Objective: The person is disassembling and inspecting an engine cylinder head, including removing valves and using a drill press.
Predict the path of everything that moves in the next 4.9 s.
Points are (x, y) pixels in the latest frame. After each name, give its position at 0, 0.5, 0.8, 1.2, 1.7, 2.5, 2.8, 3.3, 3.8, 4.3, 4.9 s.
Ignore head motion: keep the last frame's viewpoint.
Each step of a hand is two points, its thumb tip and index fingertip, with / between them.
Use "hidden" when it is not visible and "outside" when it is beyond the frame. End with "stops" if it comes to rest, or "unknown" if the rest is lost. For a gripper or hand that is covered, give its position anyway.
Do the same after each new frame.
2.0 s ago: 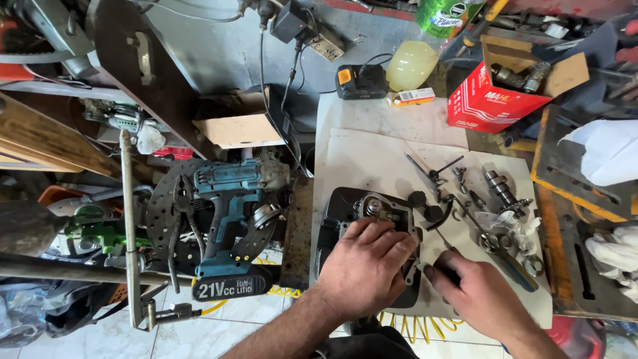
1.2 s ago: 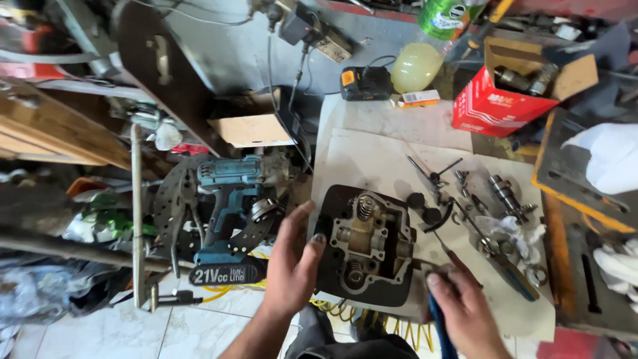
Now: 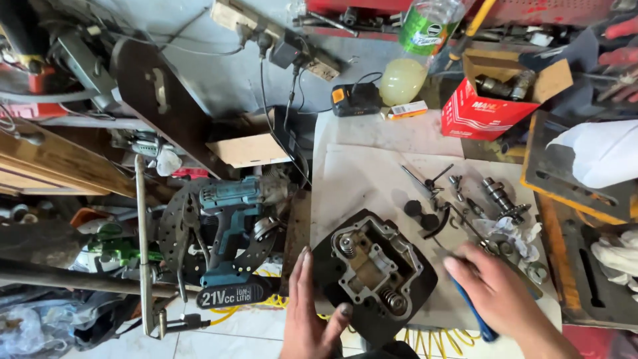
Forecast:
blue-handled scraper knife: (469, 297) (455, 292) (454, 292) (449, 295) (445, 299) (442, 294) (439, 302) (440, 297) (454, 292) (457, 322) (473, 311)
left hand: (340, 298)/(300, 252) (354, 314)/(309, 252) (355, 315)/(309, 253) (353, 315)/(308, 252) (354, 314)/(308, 253) (352, 314)/(307, 253) (352, 314)/(307, 252) (352, 313)/(307, 252) (350, 313)/(306, 251) (341, 242)/(323, 213) (334, 274)/(326, 245)
right hand: (444, 262)/(454, 269) (434, 288)/(439, 275) (434, 291)/(438, 276) (430, 294)/(437, 279) (428, 293)/(437, 274) (424, 294)/(434, 278) (423, 295)/(431, 278) (424, 298)/(431, 282) (429, 292)/(433, 280) (440, 297)/(438, 300) (431, 248)/(429, 254)

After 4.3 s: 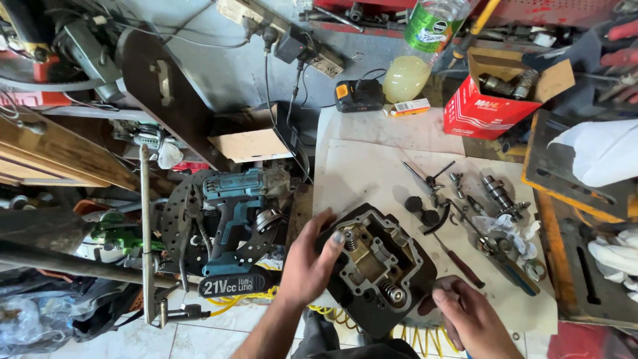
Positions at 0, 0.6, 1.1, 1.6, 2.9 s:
blue-handled scraper knife: (455, 314) (470, 303) (491, 281) (459, 266) (450, 273)
left hand: (339, 235)/(321, 206) (333, 267)/(324, 238) (337, 302)/(313, 265) (353, 294)/(328, 232) (356, 294)/(328, 231)
right hand: (438, 290)/(436, 293) (430, 241)/(427, 247) (451, 222)/(435, 230) (439, 264)/(446, 257) (427, 271)/(441, 267)

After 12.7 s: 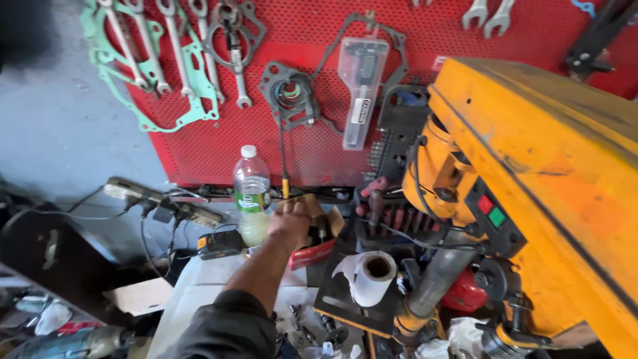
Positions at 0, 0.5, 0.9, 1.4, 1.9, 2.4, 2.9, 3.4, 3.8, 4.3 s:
wire wheel brush: hidden hidden (249, 287) outside outside (490, 356) (492, 350) (498, 355) (500, 353) outside
drill press chuck: hidden hidden hidden hidden hidden (520, 343) (520, 343) (506, 339) (510, 340) (521, 339)
left hand: (308, 239)/(307, 220) (309, 221)/(301, 200) (233, 289)/(226, 271) outside outside outside/(508, 321) (528, 348)/(503, 302) (531, 348)/(507, 317) (531, 356)/(484, 306) (531, 350)/(497, 300)

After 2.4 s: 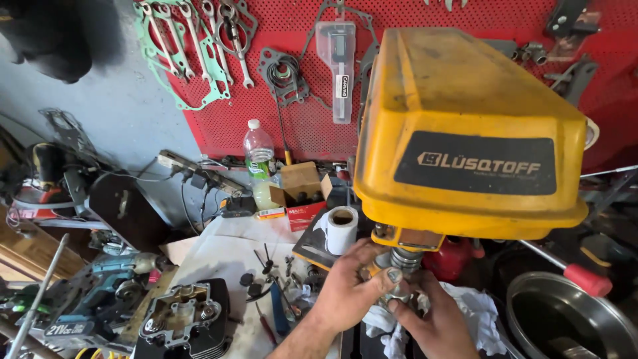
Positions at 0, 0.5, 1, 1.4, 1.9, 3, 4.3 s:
drill press chuck: (404, 270) (404, 270) (390, 262) (390, 261) (407, 265) (414, 268) (406, 267)
left hand: (400, 279)/(391, 247) (399, 266)/(399, 237) (406, 268)/(403, 250) (396, 270)/(385, 240) (410, 273)/(402, 238) (431, 274)/(404, 238) (367, 206)/(353, 205)
right hand: (394, 305)/(406, 282) (389, 296)/(407, 271) (379, 291)/(401, 266) (381, 290)/(398, 267) (400, 291)/(412, 269) (409, 294)/(422, 264) outside/(442, 353)

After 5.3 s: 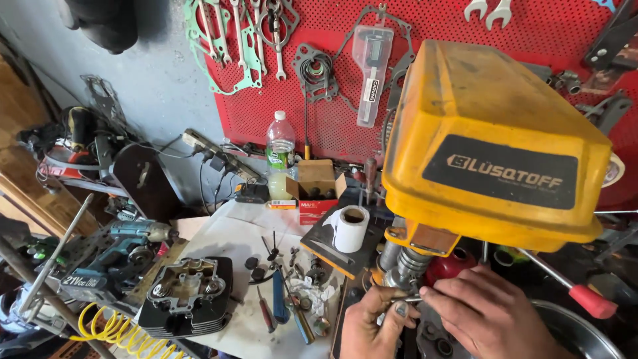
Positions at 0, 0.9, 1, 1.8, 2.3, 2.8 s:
metal chuck key: (407, 299) (411, 297) (415, 300) (431, 285) (425, 276) (417, 292)
left hand: (403, 303)/(406, 298) (396, 307)/(398, 290) (398, 306)/(399, 288) (424, 275)/(413, 246) (417, 271)/(422, 241) (431, 274)/(427, 242)
right hand: (442, 317)/(426, 292) (430, 308)/(432, 290) (429, 310)/(434, 296) (443, 293)/(442, 281) (432, 288)/(437, 273) (397, 283)/(437, 258)

